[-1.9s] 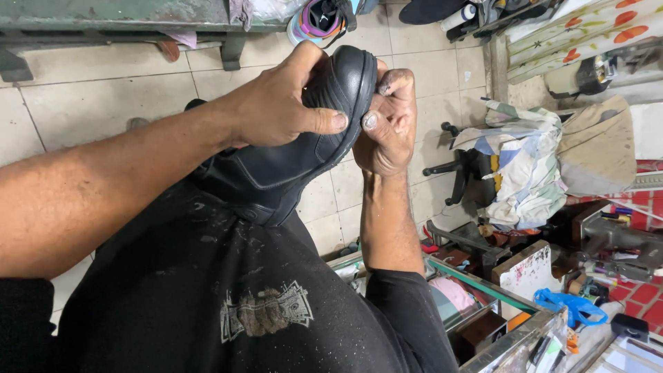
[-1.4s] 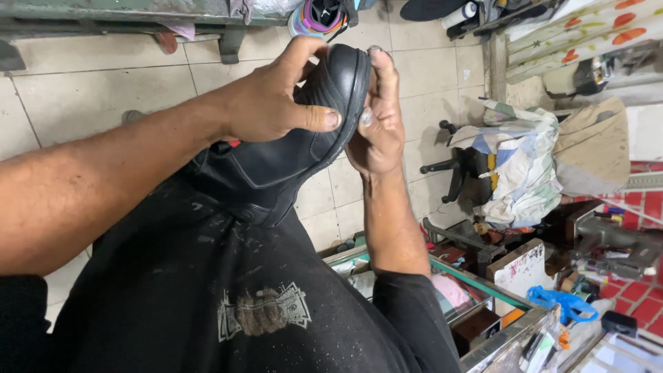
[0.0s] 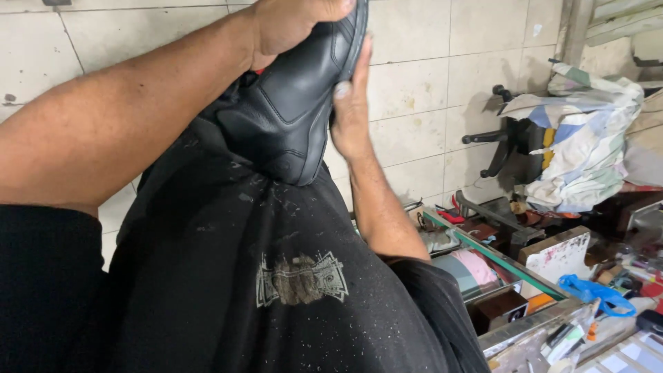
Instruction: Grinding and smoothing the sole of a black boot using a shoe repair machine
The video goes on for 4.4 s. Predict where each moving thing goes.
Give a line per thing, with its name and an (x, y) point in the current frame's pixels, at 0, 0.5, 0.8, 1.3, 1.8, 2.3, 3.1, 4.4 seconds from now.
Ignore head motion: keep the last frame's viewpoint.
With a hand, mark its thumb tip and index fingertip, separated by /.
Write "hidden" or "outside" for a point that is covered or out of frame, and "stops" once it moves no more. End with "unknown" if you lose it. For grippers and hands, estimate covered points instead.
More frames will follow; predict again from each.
black lace-up boot: (295, 88) (265, 71) (276, 58) (297, 28) (268, 5) outside outside outside
right hand: (343, 88)/(368, 40) (296, 164)/(325, 109) (328, 126)/(338, 83) (383, 50)/(401, 3) outside outside outside outside

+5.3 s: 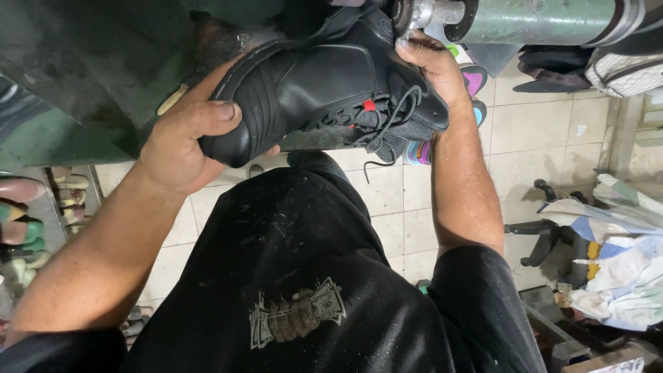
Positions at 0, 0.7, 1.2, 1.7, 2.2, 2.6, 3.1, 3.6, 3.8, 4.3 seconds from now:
black lace-up boot: (326, 85) (323, 96) (329, 79) (328, 66) (322, 66) (316, 82) (312, 98) (318, 73) (319, 60) (297, 67)
left hand: (229, 115)/(268, 61) (223, 149)/(252, 70) (226, 107)/(269, 57) (233, 73)/(275, 51) (228, 76)/(272, 47) (212, 104)/(259, 55) (206, 145)/(240, 69) (214, 79)/(271, 48) (222, 60)/(269, 36) (189, 58)/(243, 30)
right hand: (397, 46)/(393, 31) (397, 55)/(390, 31) (402, 48)/(407, 34) (403, 42)/(395, 29) (401, 44)/(387, 38) (395, 50)/(387, 28) (392, 60)/(385, 27) (405, 51)/(404, 39) (408, 50)/(416, 45) (387, 52)/(374, 29)

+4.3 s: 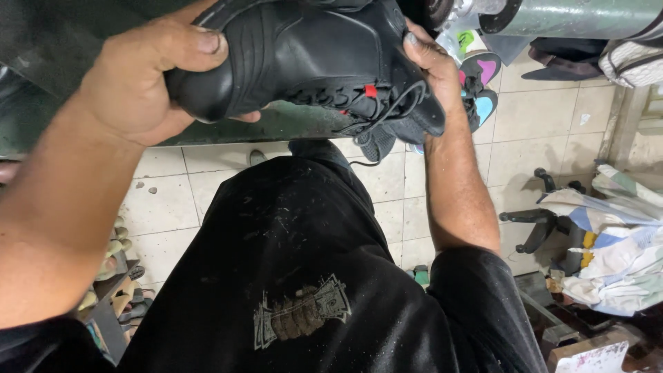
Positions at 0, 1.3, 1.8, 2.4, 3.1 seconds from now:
black lace-up boot: (316, 57) (321, 44) (295, 60) (313, 48) (291, 81)
left hand: (210, 51)/(264, 18) (231, 13)/(260, 5) (178, 54)/(248, 28) (219, 29)/(257, 17) (184, 113)/(239, 42)
right hand: (408, 41)/(395, 15) (411, 39)/(405, 18) (396, 46)/(387, 18) (408, 40)/(396, 16) (392, 63)/(384, 19)

